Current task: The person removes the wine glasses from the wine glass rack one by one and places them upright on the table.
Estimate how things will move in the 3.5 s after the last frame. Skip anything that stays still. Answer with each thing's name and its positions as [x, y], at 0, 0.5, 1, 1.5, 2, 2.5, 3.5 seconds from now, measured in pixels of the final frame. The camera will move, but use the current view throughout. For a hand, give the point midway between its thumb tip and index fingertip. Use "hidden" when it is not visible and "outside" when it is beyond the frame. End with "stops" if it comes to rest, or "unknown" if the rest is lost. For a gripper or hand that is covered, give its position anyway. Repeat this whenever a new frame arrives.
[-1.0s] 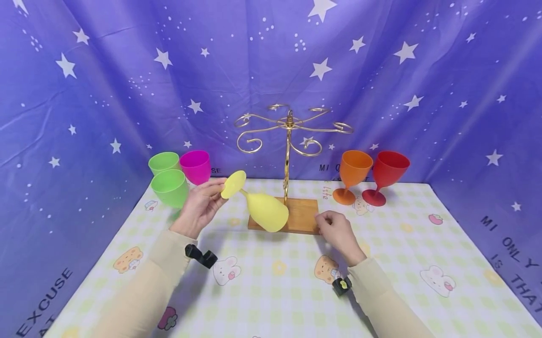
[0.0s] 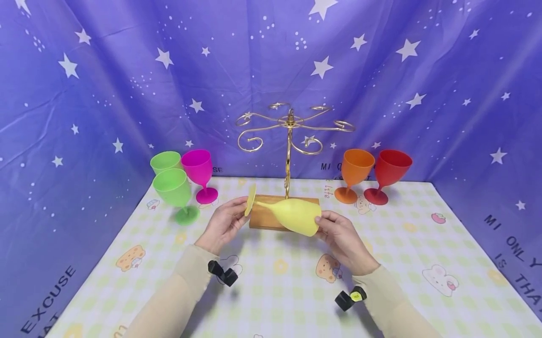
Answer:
yellow plastic wine glass: [288, 212] [308, 216] [343, 208] [363, 199] [372, 195] [383, 193] hidden
left hand: [254, 202] [262, 212] [258, 215] [256, 217] stops
right hand: [322, 219] [342, 216] [377, 207] [396, 197] [400, 190] [404, 187] unknown

